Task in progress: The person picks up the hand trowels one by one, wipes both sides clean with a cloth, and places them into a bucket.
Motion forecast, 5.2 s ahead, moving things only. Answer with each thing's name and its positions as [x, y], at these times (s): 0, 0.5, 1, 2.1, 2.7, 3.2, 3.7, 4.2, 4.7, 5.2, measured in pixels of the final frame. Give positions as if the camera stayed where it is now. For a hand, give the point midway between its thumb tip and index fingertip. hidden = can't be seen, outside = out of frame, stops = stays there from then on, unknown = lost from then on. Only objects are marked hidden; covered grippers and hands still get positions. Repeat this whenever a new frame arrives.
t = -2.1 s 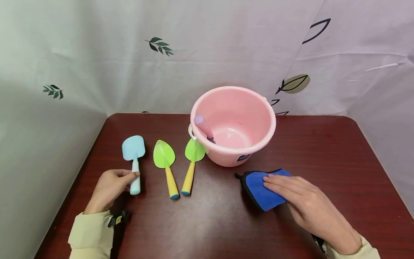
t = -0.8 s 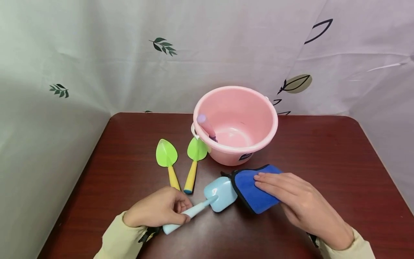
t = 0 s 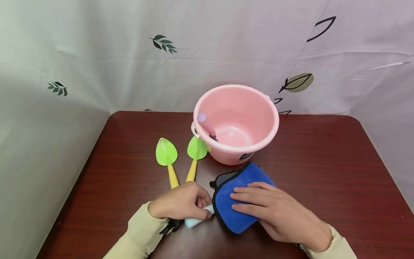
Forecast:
light blue trowel: [213, 209] [213, 204] [213, 198] [210, 189] [210, 190] [217, 200] [212, 200] [210, 199] [213, 196] [213, 194]
blue cloth with black trim: [243, 197] [243, 195] [245, 191] [263, 180] [262, 177] [251, 186] [243, 192] [241, 192] [245, 190] [248, 188]
left hand: [205, 217] [205, 210] [202, 207] [191, 199] [191, 200] [202, 208] [205, 206] [203, 205] [201, 204] [199, 203]
right hand: [241, 212] [239, 210] [243, 207] [261, 187] [268, 178] [254, 191] [240, 204] [236, 207] [244, 205] [243, 200]

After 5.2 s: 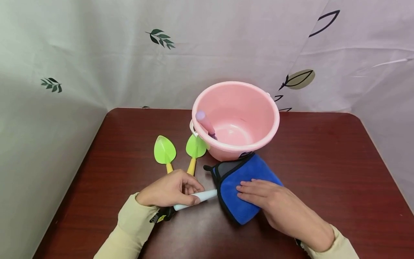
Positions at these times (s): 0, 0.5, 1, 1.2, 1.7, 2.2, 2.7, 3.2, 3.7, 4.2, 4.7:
light blue trowel: [212, 194] [211, 192] [205, 191] [203, 188] [206, 178] [207, 175] [208, 177] [212, 180] [214, 178] [218, 185] [216, 186]
blue cloth with black trim: [247, 187] [251, 185] [259, 181] [263, 179] [264, 172] [264, 172] [265, 171] [267, 168] [266, 168] [261, 175] [249, 185]
left hand: [198, 203] [194, 203] [186, 200] [183, 198] [185, 191] [186, 189] [188, 191] [194, 190] [197, 188] [204, 191] [210, 192]
right hand: [243, 200] [248, 197] [258, 188] [263, 184] [271, 175] [273, 174] [273, 174] [279, 167] [277, 168] [270, 176] [257, 189]

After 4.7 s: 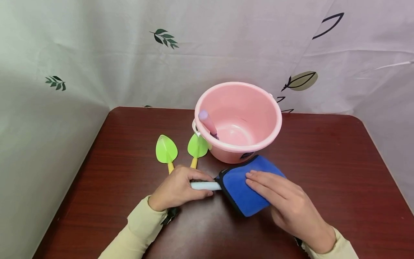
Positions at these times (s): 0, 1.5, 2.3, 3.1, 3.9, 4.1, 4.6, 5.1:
light blue trowel: [217, 186] [216, 185] [217, 177] [220, 179] [221, 185] stops
blue cloth with black trim: [252, 185] [248, 187] [261, 179] [264, 173] [253, 181] [249, 184] stops
left hand: [211, 192] [210, 189] [202, 181] [204, 184] [213, 189] stops
right hand: [260, 190] [245, 196] [264, 184] [275, 172] [259, 185] [253, 190] [247, 196] [248, 195]

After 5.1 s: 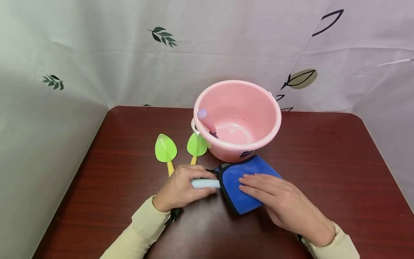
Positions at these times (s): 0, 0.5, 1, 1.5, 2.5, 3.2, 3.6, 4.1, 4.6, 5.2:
light blue trowel: [217, 184] [221, 183] [220, 178] [216, 175] [197, 163] [183, 124] [193, 117] [211, 115] [206, 110] [213, 100]
blue cloth with black trim: [249, 184] [251, 182] [259, 179] [266, 177] [274, 172] stops
purple trowel with pink handle: [210, 124] [210, 124] [210, 124] [210, 124] [210, 124] [210, 124] [210, 124] [216, 125] [216, 125] [218, 122]
left hand: [214, 188] [212, 188] [207, 183] [202, 180] [174, 169] [160, 129] [174, 119] [194, 114] [190, 110] [197, 99]
right hand: [247, 194] [253, 191] [261, 184] [270, 180] [284, 170] stops

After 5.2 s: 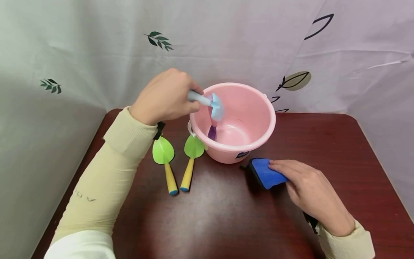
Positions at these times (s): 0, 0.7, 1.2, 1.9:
light blue trowel: [208, 102] [222, 107] [223, 124] [220, 130]
purple trowel with pink handle: [213, 124] [223, 121] [231, 123] [231, 124]
left hand: [193, 101] [212, 102] [216, 117] [213, 120]

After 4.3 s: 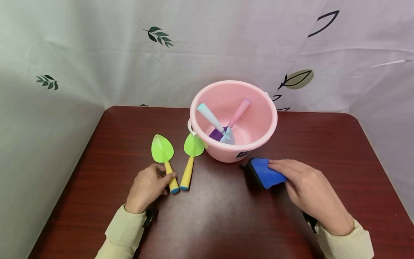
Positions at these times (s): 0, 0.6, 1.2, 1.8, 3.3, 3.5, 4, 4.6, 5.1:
blue cloth with black trim: [268, 173] [268, 172] [268, 172] [268, 171] [259, 182] [254, 183] [250, 182] [249, 180] [251, 178]
green trowel with yellow handle: [166, 162] [167, 162] [160, 155] [174, 179] [228, 189] [220, 186] [217, 180] [216, 178] [219, 177]
left hand: [166, 175] [167, 180] [157, 175] [158, 201] [207, 202] [209, 195] [214, 185] [211, 180] [207, 180]
right hand: [276, 170] [275, 170] [276, 170] [276, 170] [270, 190] [256, 193] [243, 198] [241, 195] [246, 190]

